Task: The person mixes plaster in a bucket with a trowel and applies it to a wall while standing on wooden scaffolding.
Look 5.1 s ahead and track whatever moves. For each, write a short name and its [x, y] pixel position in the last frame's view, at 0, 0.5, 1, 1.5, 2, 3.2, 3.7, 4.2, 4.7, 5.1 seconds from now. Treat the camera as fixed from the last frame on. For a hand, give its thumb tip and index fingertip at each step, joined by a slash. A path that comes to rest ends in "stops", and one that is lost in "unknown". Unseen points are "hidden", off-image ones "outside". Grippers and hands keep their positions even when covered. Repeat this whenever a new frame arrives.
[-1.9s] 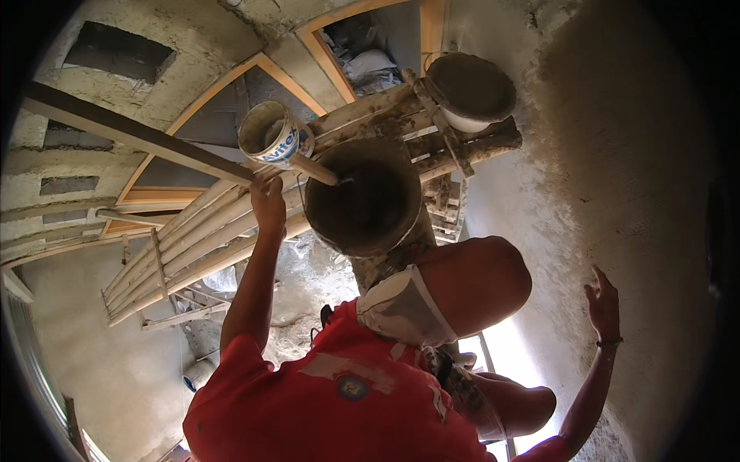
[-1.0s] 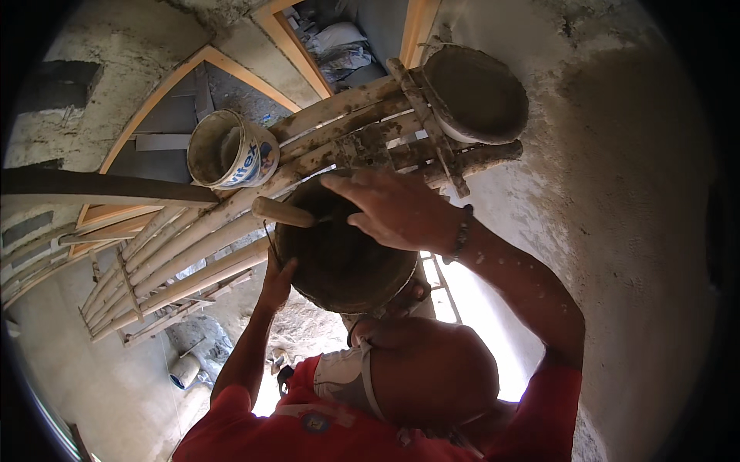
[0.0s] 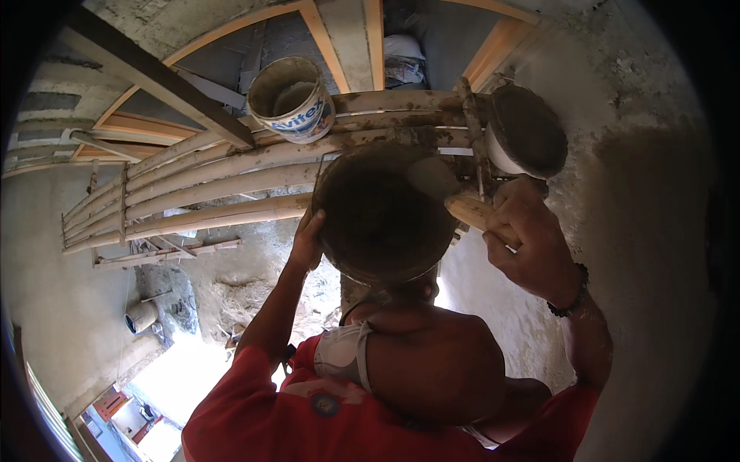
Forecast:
large plaster-coated bucket: [385, 214] [389, 202] [376, 188] [377, 189] [378, 188] [431, 199] [435, 205] [434, 202] [425, 195] [417, 185]
wooden-handled trowel: [451, 201] [534, 231] [521, 263] [581, 141] [538, 152] [424, 227] [466, 194] [459, 218] [426, 232] [416, 232]
left hand: [320, 210]/[327, 195] [335, 186]/[339, 163] [320, 196]/[321, 172] [324, 200]/[322, 173] [324, 202]/[324, 171] [396, 186]/[412, 150] [422, 192]/[442, 158] [403, 188]/[422, 154] [387, 182]/[401, 146] [380, 162]/[382, 138]
right hand: [491, 236]/[496, 221] [587, 268]/[583, 247] [536, 303]/[536, 280] [603, 166]/[597, 149] [551, 169]/[549, 170] [445, 252]/[438, 232] [479, 212]/[478, 198] [490, 238]/[476, 218] [450, 259]/[437, 227] [436, 268]/[425, 231]

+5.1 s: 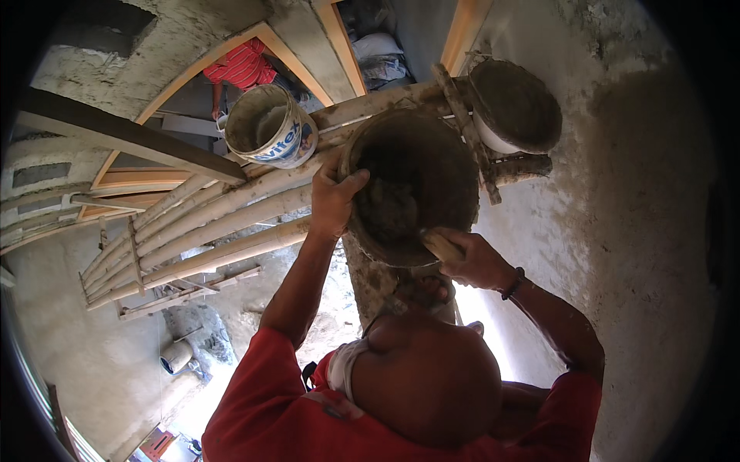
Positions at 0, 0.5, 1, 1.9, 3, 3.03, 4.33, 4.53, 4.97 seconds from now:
large plaster-coated bucket: [410, 188] [407, 183] [409, 184] [408, 183] [427, 187] [425, 188] [434, 202] [427, 203] [423, 201]
wooden-handled trowel: [422, 234] [448, 225] [548, 146] [547, 130] [453, 213] [460, 202] [457, 191] [452, 221] [440, 217]
left hand: [367, 173]/[364, 146] [347, 160]/[352, 150] [359, 172]/[355, 152] [365, 165]/[364, 143] [406, 143]/[407, 131] [406, 140]/[407, 131] [402, 174]/[408, 150] [393, 178]/[400, 153] [389, 173]/[398, 147]
right hand: [447, 271]/[430, 234] [473, 268]/[461, 226] [557, 180]/[555, 151] [561, 167]/[557, 138] [485, 243]/[477, 225] [496, 235]/[483, 213] [475, 222]/[470, 205] [471, 244]/[464, 230] [465, 243]/[452, 223]

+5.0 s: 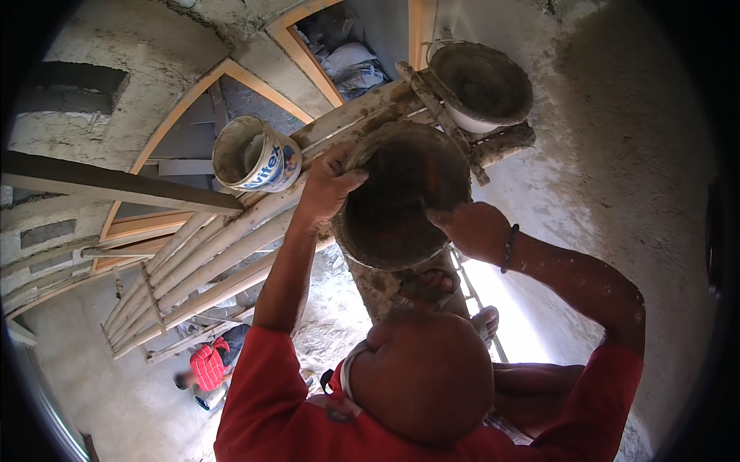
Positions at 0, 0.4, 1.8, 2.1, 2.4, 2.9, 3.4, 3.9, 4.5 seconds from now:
large plaster-coated bucket: [402, 196] [399, 194] [431, 207] [425, 197] [427, 178] [427, 139] [421, 101] [415, 104] [383, 127]
wooden-handled trowel: [424, 208] [422, 215] [471, 216] [457, 216] [440, 214] [421, 189] [428, 153] [455, 135] [520, 101]
left hand: [363, 177]/[367, 149] [364, 170]/[370, 144] [439, 204]/[459, 166] [441, 198]/[460, 162] [428, 187]/[449, 143] [401, 149]/[402, 96] [378, 115]/[358, 89] [374, 108]/[357, 93] [339, 135]/[323, 116]
right hand: [454, 229]/[437, 212] [449, 229]/[435, 214] [507, 243]/[480, 213] [488, 243]/[462, 205] [473, 247]/[447, 207] [451, 232]/[430, 185] [453, 197]/[436, 155] [482, 172]/[464, 137] [528, 132]/[523, 98]

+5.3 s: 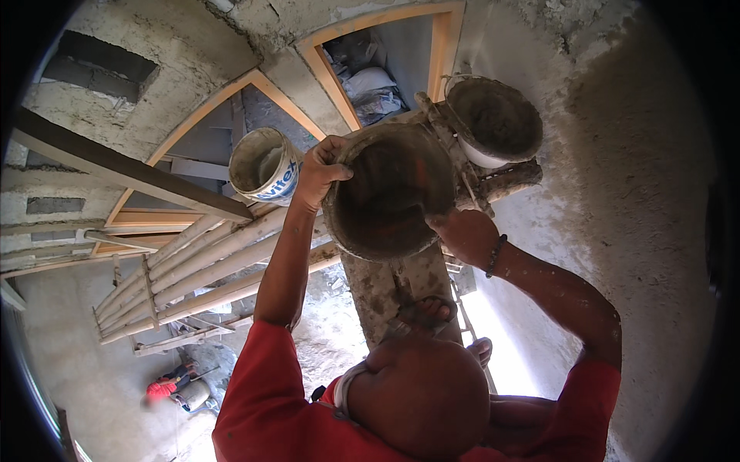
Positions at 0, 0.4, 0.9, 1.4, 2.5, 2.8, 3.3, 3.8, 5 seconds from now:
large plaster-coated bucket: [387, 191] [393, 197] [410, 196] [413, 193] [420, 190] [423, 201] [410, 213] [418, 200] [382, 146]
wooden-handled trowel: [423, 213] [400, 210] [413, 223] [433, 191] [438, 204] [435, 195] [433, 216] [407, 234] [531, 137]
left hand: [351, 173]/[354, 147] [364, 170]/[372, 147] [391, 164]/[403, 143] [393, 162]/[403, 142] [404, 160]/[407, 143] [410, 184]/[413, 163] [394, 210]/[401, 179] [391, 200]/[391, 171] [337, 148]/[325, 128]
right hand: [446, 227]/[434, 211] [428, 227]/[418, 211] [432, 247]/[427, 229] [451, 221]/[444, 207] [450, 225]/[450, 218] [449, 218]/[451, 216] [458, 237]/[438, 213] [427, 262]/[415, 230] [539, 168]/[538, 134]

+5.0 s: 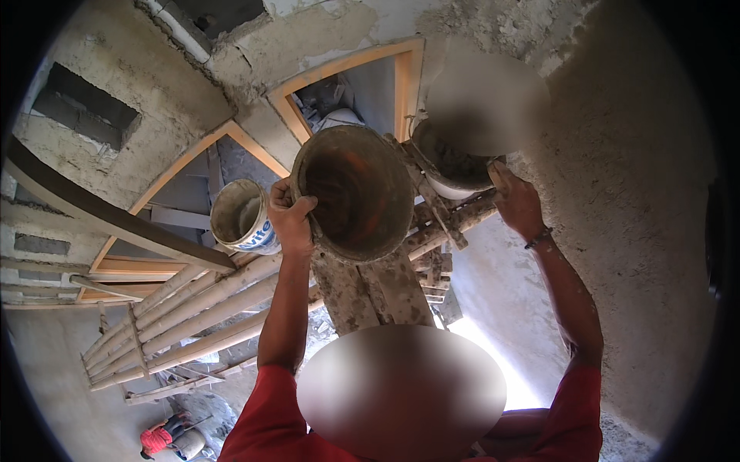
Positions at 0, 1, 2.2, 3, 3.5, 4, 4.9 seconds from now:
large plaster-coated bucket: [351, 193] [371, 230] [384, 224] [390, 227] [388, 228] [381, 216] [353, 219]
wooden-handled trowel: [491, 164] [395, 260] [404, 215] [406, 243] [416, 225] [401, 250] [419, 246]
left hand: [310, 199]/[298, 181] [340, 220]/[341, 196] [371, 197]/[375, 177] [375, 204]/[378, 184] [378, 220]/[384, 200] [352, 219]/[357, 187] [340, 217]/[346, 185]
right hand: [502, 192]/[498, 160] [409, 282]/[407, 276] [420, 243]/[419, 231] [417, 260]/[417, 254] [428, 245]/[421, 228] [431, 272]/[412, 246] [448, 263]/[428, 242]

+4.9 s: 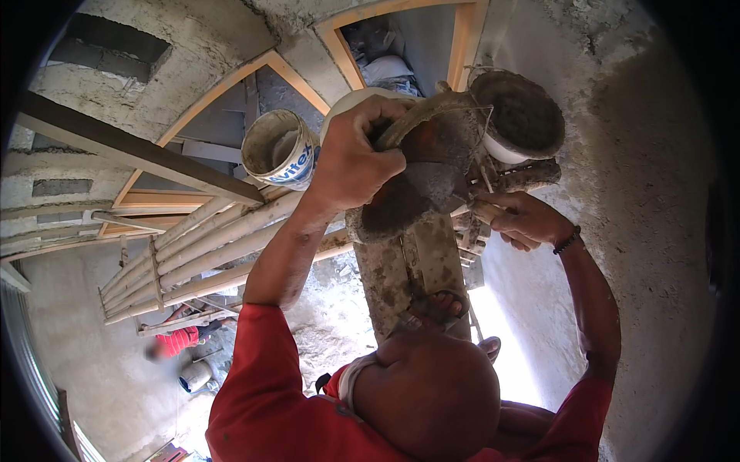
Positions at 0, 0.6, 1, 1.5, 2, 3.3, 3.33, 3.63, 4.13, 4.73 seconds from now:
large plaster-coated bucket: [407, 159] [401, 144] [391, 156] [390, 159] [387, 161] [387, 143] [385, 143] [377, 143] [385, 152] [386, 185]
wooden-handled trowel: [468, 203] [454, 219] [566, 141] [526, 186] [474, 238] [509, 179] [507, 180] [468, 215] [530, 171] [532, 166]
left hand: [392, 154]/[403, 120] [361, 125]/[356, 102] [333, 139]/[326, 125] [333, 136]/[330, 117] [343, 136]/[336, 119] [322, 142]/[314, 141] [321, 141]/[313, 140] [322, 139]/[312, 138] [329, 159]/[317, 153] [322, 176]/[327, 151]
right hand: [496, 229]/[477, 202] [502, 234]/[471, 211] [563, 184]/[567, 147] [547, 219]/[536, 184] [502, 254]/[482, 240] [522, 214]/[513, 187] [521, 216]/[510, 189] [489, 248]/[473, 224] [524, 214]/[528, 178] [529, 199]/[532, 174]

